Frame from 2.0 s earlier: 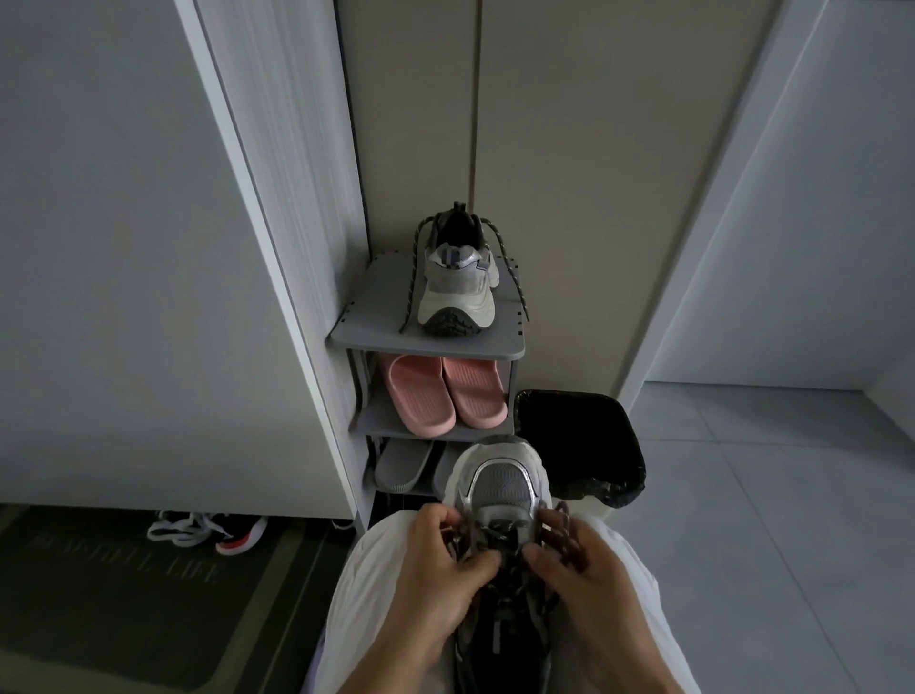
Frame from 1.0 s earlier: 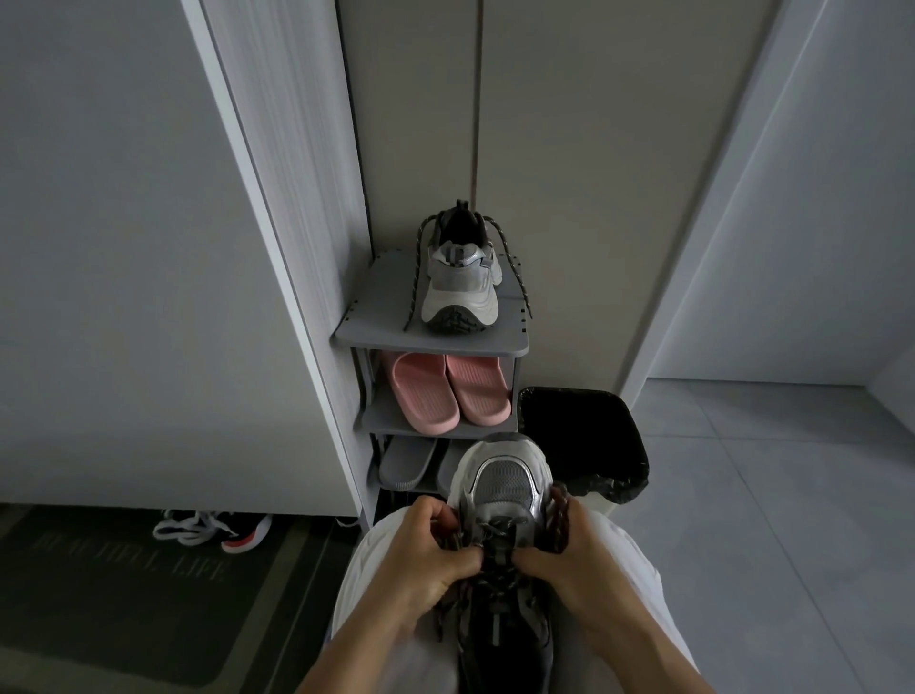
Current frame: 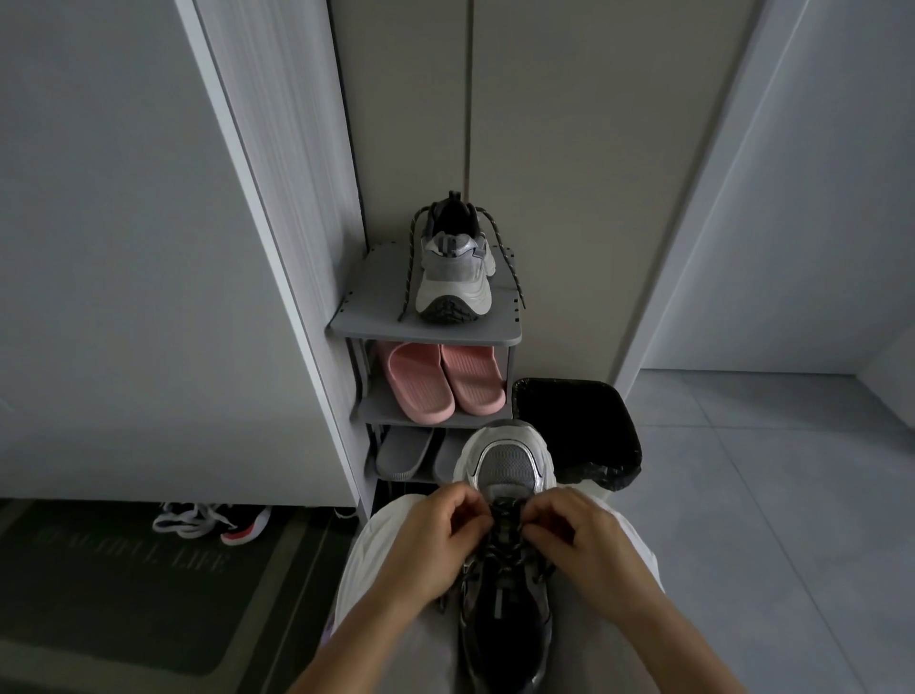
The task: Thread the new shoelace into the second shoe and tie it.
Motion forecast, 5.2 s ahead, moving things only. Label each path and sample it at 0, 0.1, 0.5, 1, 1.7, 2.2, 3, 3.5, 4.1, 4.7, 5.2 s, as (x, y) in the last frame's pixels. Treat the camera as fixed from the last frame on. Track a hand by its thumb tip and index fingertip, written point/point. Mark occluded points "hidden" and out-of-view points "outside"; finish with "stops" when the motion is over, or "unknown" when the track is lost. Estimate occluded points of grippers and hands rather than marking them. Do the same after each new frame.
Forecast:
grey and white laced sneaker: (505, 547) (505, 549) (506, 552) (505, 552) (505, 554) (509, 558) (507, 544) (505, 532) (493, 529) (496, 530) (500, 532)
left hand: (493, 513)/(494, 515) (491, 510)/(493, 513) (487, 539)/(500, 535) (484, 556)/(494, 546) (469, 575)/(471, 544) (510, 592)/(503, 571) (503, 557)/(502, 542) (501, 536)/(505, 528) (474, 435)/(462, 440) (483, 435)/(467, 434) (490, 439)/(472, 437)
right hand: (521, 527)/(521, 522) (523, 522)/(526, 524) (519, 545)/(520, 533) (527, 567)/(527, 551) (528, 586)/(542, 554) (534, 577)/(542, 552) (584, 650)/(566, 624) unknown

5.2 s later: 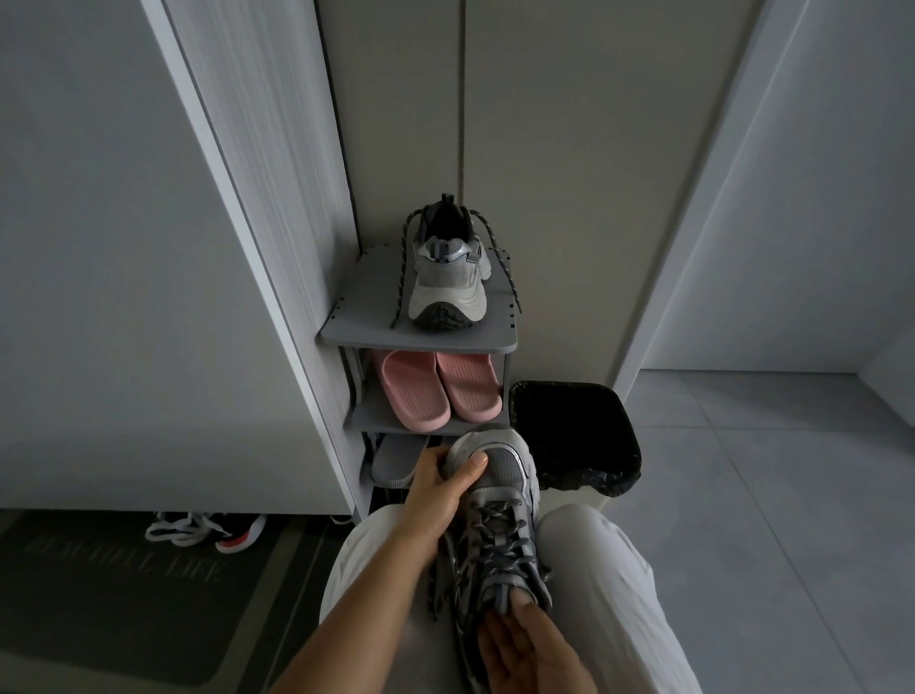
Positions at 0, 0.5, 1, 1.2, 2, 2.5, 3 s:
grey and white laced sneaker: (495, 548) (498, 548) (499, 551) (497, 547) (498, 521) (494, 516) (488, 511)
left hand: (484, 450)/(467, 448) (469, 473)/(458, 450) (457, 553)/(457, 571) (472, 550)/(482, 534) (505, 557)/(494, 494) (481, 527)/(488, 482) (508, 529)/(450, 450)
right hand: (497, 589)/(488, 576) (506, 594)/(483, 594) (557, 529)/(553, 562) (530, 536)/(533, 516) (506, 569)/(511, 503) (503, 575)/(513, 502) (504, 572)/(521, 497)

